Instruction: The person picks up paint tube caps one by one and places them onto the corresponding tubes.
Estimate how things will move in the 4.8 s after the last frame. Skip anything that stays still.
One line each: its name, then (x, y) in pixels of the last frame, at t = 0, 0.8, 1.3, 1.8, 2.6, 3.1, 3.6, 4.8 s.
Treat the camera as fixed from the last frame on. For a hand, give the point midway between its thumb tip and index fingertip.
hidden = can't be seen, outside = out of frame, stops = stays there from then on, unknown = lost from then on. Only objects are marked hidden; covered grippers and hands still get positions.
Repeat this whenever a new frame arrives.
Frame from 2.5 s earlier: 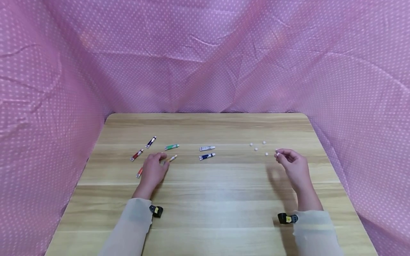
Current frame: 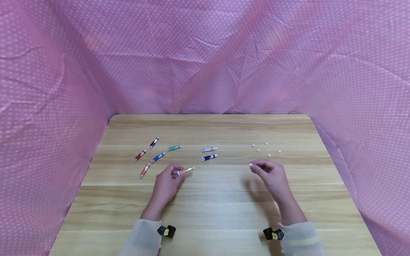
yellow paint tube: (186, 171) (197, 173) (205, 175) (211, 174) (213, 175) (216, 176) (215, 177) (218, 178)
small white cap: (250, 165) (239, 168) (232, 170) (224, 172) (224, 174) (226, 176) (226, 176) (229, 178)
left hand: (182, 171) (192, 174) (201, 176) (206, 174) (209, 176) (212, 177) (211, 178) (215, 179)
right hand: (247, 165) (236, 169) (230, 171) (221, 173) (220, 174) (224, 176) stops

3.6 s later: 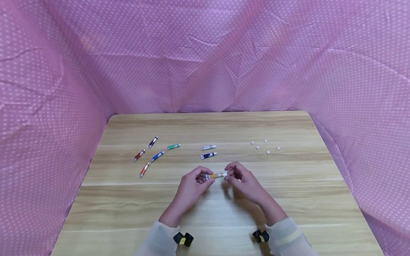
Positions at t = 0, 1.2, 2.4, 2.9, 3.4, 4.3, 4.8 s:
yellow paint tube: (215, 176) (218, 177) (217, 171) (213, 166) stops
small white cap: (226, 174) (228, 176) (226, 170) (221, 166) stops
left hand: (211, 177) (214, 178) (212, 172) (209, 168) (205, 165) stops
right hand: (224, 174) (224, 176) (229, 173) (243, 164) (263, 154) (280, 149) (278, 147)

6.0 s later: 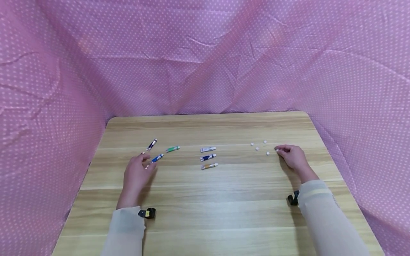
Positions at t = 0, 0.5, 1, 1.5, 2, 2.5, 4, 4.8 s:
orange paint tube: (144, 170) (145, 170) (144, 171) (144, 171) hidden hidden (174, 166) (194, 168)
small white cap: (277, 149) (278, 149) (280, 149) (287, 148) (291, 149) (286, 147) (247, 160) (230, 166)
left hand: (150, 159) (148, 165) (146, 169) (145, 171) (147, 167) (147, 163) (173, 167) (194, 169)
right hand: (274, 149) (275, 150) (276, 148) (283, 147) (286, 145) (280, 145) (244, 158) (227, 165)

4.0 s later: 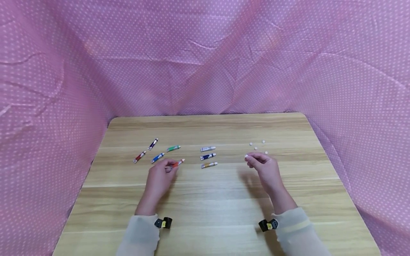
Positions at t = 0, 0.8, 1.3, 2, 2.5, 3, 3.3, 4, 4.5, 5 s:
orange paint tube: (176, 164) (195, 166) (205, 168) (210, 170) (211, 169) (214, 171) (212, 170) (212, 170) (213, 171) (214, 173)
small white cap: (246, 156) (230, 163) (222, 165) (221, 168) (222, 169) (224, 170) (223, 168) (222, 168) (223, 170) (224, 172)
left hand: (175, 165) (195, 166) (204, 169) (209, 171) (210, 170) (212, 172) (210, 171) (211, 171) (213, 173) (214, 174)
right hand: (243, 156) (227, 162) (219, 165) (218, 168) (219, 168) (223, 170) (221, 168) (220, 168) (221, 170) (223, 173)

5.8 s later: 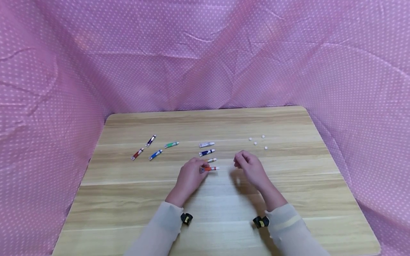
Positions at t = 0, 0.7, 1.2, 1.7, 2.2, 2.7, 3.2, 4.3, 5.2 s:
left hand: (207, 171) (206, 172) (205, 170) (201, 165) (177, 156) (153, 155) (141, 155) (151, 157) (151, 157)
right hand: (233, 157) (257, 141) (264, 137) (263, 143) (261, 146) (262, 148) (261, 148) (264, 144) (264, 144)

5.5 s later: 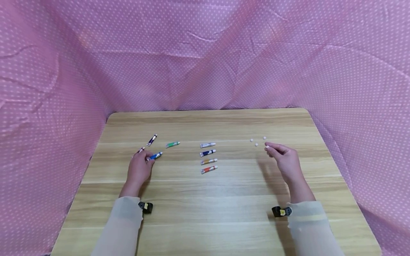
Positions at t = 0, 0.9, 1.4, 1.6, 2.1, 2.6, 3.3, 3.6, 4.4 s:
blue paint tube: (154, 156) (169, 156) (187, 163) (192, 164) (204, 167) (208, 168) (211, 168) stops
small white cap: (267, 146) (247, 151) (234, 158) (230, 160) (219, 164) (218, 166) (221, 166) stops
left hand: (151, 157) (166, 158) (183, 164) (189, 166) (201, 168) (205, 169) (208, 168) stops
right hand: (263, 145) (243, 152) (231, 158) (227, 160) (216, 164) (215, 165) (218, 166) (222, 164) (219, 167)

